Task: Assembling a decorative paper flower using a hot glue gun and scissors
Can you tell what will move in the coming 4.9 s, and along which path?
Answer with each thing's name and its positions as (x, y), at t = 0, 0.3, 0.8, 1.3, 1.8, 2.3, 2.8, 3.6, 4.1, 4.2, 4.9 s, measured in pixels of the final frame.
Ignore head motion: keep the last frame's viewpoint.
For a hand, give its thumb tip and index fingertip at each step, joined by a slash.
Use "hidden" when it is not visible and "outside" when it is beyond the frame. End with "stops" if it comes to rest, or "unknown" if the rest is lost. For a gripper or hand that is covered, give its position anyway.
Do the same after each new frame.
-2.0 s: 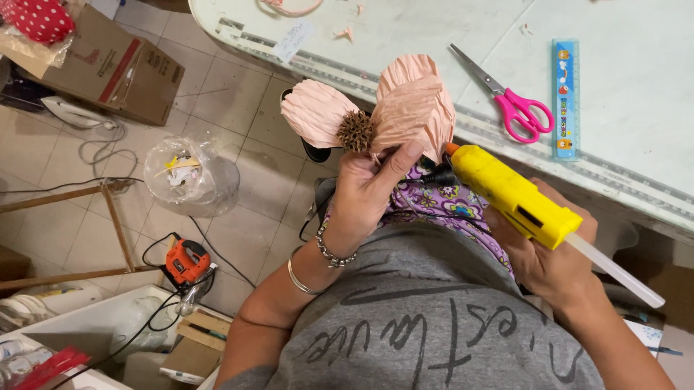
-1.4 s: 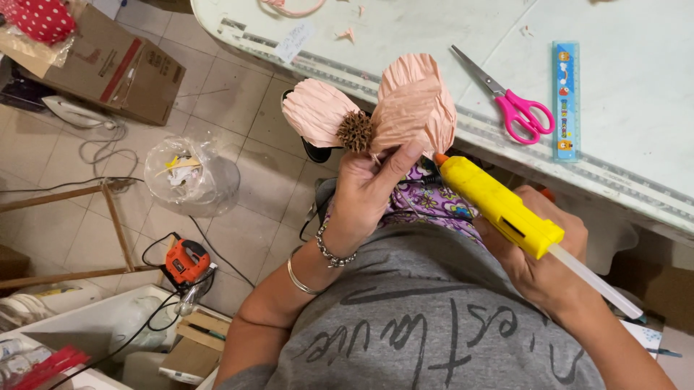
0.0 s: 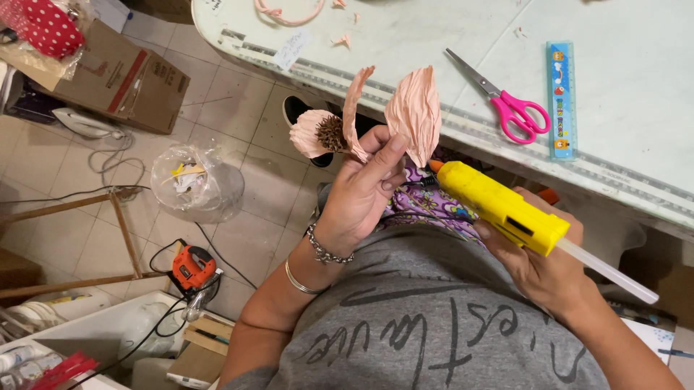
yellow hot glue gun: (503, 207) (500, 205) (502, 205) (665, 101) (658, 92) stops
pink paper flower with seed pod center and stick stem: (334, 133) (335, 153) (333, 153) (337, 147) (358, 151) (389, 96) (419, 108) (421, 109) (435, 111) (438, 112) (441, 113)
pink paper petal: (415, 114) (410, 103) (410, 103) (417, 108) (440, 119) (516, 70) (519, 74) (514, 78) (506, 89) (509, 92) (495, 87)
left hand: (399, 148)/(402, 143) (404, 157)/(411, 149) (402, 157)/(405, 149) (407, 155)/(412, 152) (424, 165)/(425, 161) (423, 166)/(433, 152) (433, 152)/(472, 145) (437, 152)/(472, 151) (446, 162)/(467, 168) (444, 165)/(463, 170) (437, 180)/(453, 159)
right hand: (477, 228)/(482, 201) (478, 224)/(483, 209) (482, 225)/(486, 201) (656, 138)/(671, 127) (503, 115)/(469, 120) (538, 89)/(534, 98) (520, 100)/(519, 115) (509, 110)/(505, 132) (467, 137)/(487, 118) (466, 138)/(478, 116) (459, 142)/(462, 111)

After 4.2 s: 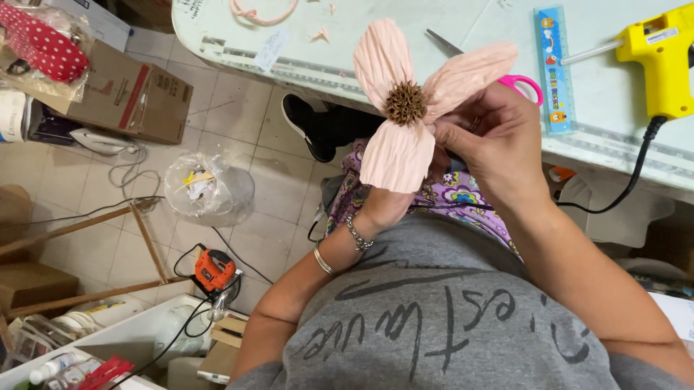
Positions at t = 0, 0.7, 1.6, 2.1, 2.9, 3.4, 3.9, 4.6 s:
pink paper flower with seed pod center and stick stem: (406, 103) (414, 103) (435, 137) (417, 148) (426, 167) (423, 156) (414, 151) (419, 187)
pink paper petal: (470, 76) (465, 71) (508, 142) (489, 162) (490, 178) (492, 151) (482, 149) (481, 224)
left hand: (421, 155)/(442, 159) (422, 171)/(437, 148) (408, 167)/(407, 137) (402, 161)/(402, 154) (405, 175)/(402, 177) (411, 181)/(400, 179) (408, 174)/(397, 182) (415, 205)/(403, 201)
right hand: (433, 127)/(441, 104) (428, 132)/(428, 100) (449, 164)/(460, 149) (448, 155)/(461, 142) (454, 166)/(463, 140) (454, 170)/(457, 151) (453, 168)/(448, 171) (451, 217)/(454, 179)

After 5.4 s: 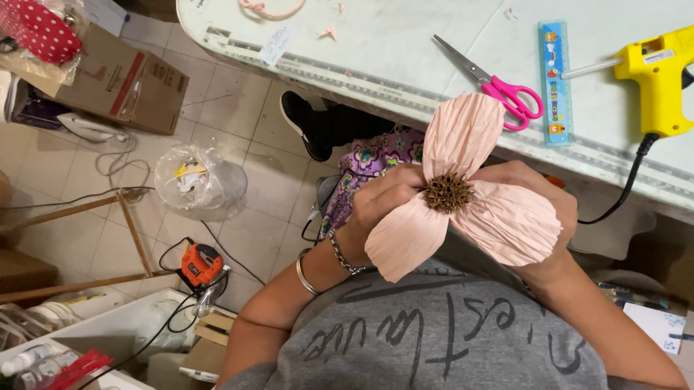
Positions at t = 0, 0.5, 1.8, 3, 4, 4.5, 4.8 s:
pink paper flower with seed pod center and stick stem: (447, 193) (449, 186) (336, 102) (358, 139) (360, 123) (337, 111) (350, 113)
pink paper petal: (507, 222) (508, 218) (360, 106) (426, 168) (428, 142) (381, 97) (384, 100)
left hand: (436, 219)/(427, 206) (438, 205)/(424, 201) (354, 139)/(361, 122) (365, 182)/(333, 153) (367, 171)/(353, 141) (356, 149)/(365, 122) (387, 159)/(384, 130)
right hand: (464, 211)/(473, 180) (473, 208)/(475, 178) (411, 161)/(411, 148) (415, 176)/(406, 160) (407, 171)/(387, 135) (398, 174)/(390, 158) (427, 151)/(417, 141)

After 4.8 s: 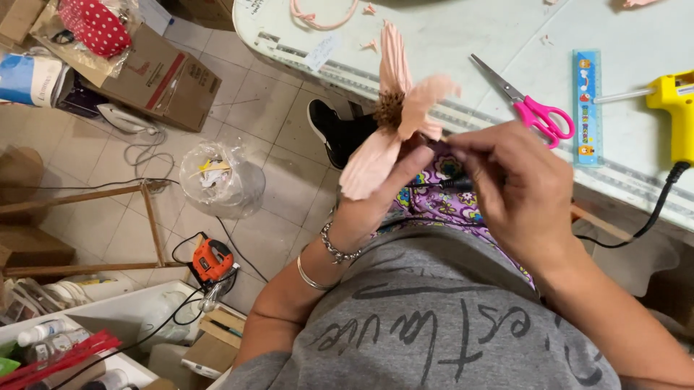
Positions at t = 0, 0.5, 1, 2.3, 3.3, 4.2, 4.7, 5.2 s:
pink-handled scissors: (526, 107) (526, 107) (526, 107) (526, 107) (526, 107) (522, 94) (505, 212) (510, 219)
pink paper flower with seed pod center and stick stem: (394, 112) (417, 158) (424, 156) (432, 137) (447, 171) (438, 159) (425, 157) (424, 156)
left hand: (425, 157)/(422, 131) (331, 122)/(337, 79) (429, 167)/(430, 153) (437, 160)/(444, 137) (451, 175)/(447, 172) (439, 171)/(438, 164) (430, 166)/(431, 158) (427, 170)/(430, 159)
right hand: (465, 152)/(456, 142) (475, 126)/(468, 137) (465, 115)/(451, 124) (462, 166)/(464, 157) (465, 164)/(458, 170) (529, 120)/(542, 77) (517, 280)/(516, 208) (534, 270)/(523, 223)

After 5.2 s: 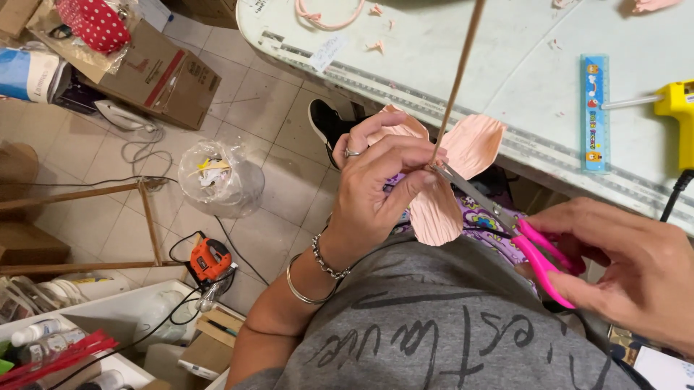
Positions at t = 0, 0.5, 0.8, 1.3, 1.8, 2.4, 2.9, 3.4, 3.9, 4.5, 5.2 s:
pink-handled scissors: (518, 229) (520, 232) (512, 233) (509, 232) (502, 224) (502, 225) (560, 179) (517, 236) (496, 231) (543, 183) (503, 226)
pink paper flower with seed pod center and stick stem: (435, 165) (438, 170) (442, 168) (449, 165) (456, 168) (457, 172) (451, 171) (453, 171) (451, 173) (445, 170) (436, 166)
left hand: (438, 179)/(441, 167) (442, 178)/(446, 170) (445, 172)/(447, 164) (450, 171)/(445, 171) (454, 176)/(455, 177) (452, 184)/(453, 185) (452, 188)/(444, 174) (448, 178)/(405, 172) (445, 183)/(428, 157) (444, 182)/(442, 143) (434, 170)/(398, 162)
right hand: (542, 283)/(532, 234) (540, 277)/(534, 238) (528, 272)/(515, 245) (512, 275)/(509, 250) (496, 262)/(504, 247) (507, 268)/(500, 251) (540, 226)/(545, 187) (514, 281)/(514, 268) (490, 268)/(494, 256) (548, 213)/(557, 182) (502, 268)/(503, 232)

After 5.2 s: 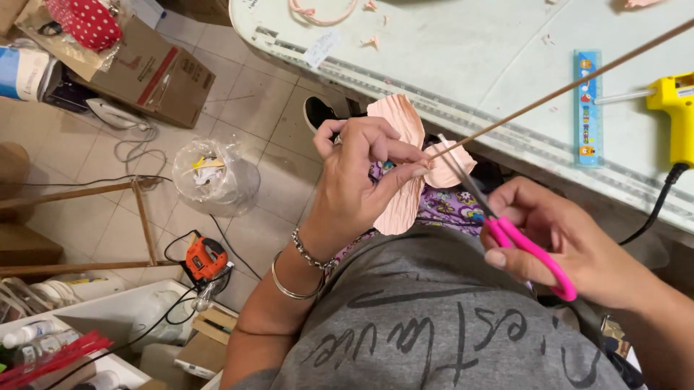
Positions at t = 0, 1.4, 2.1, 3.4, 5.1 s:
pink-handled scissors: (494, 221) (554, 87) (561, 101) stops
pink paper flower with seed pod center and stick stem: (425, 161) (415, 170) (421, 169) (420, 134) (318, 73)
left hand: (423, 166)/(386, 159) (413, 182)/(418, 164) (417, 182)/(419, 164) (417, 154)/(418, 139) (342, 140)/(364, 117)
right hand: (494, 263)/(495, 227) (572, 147)/(567, 113) (467, 177)/(443, 154) (433, 132)/(435, 128) unknown

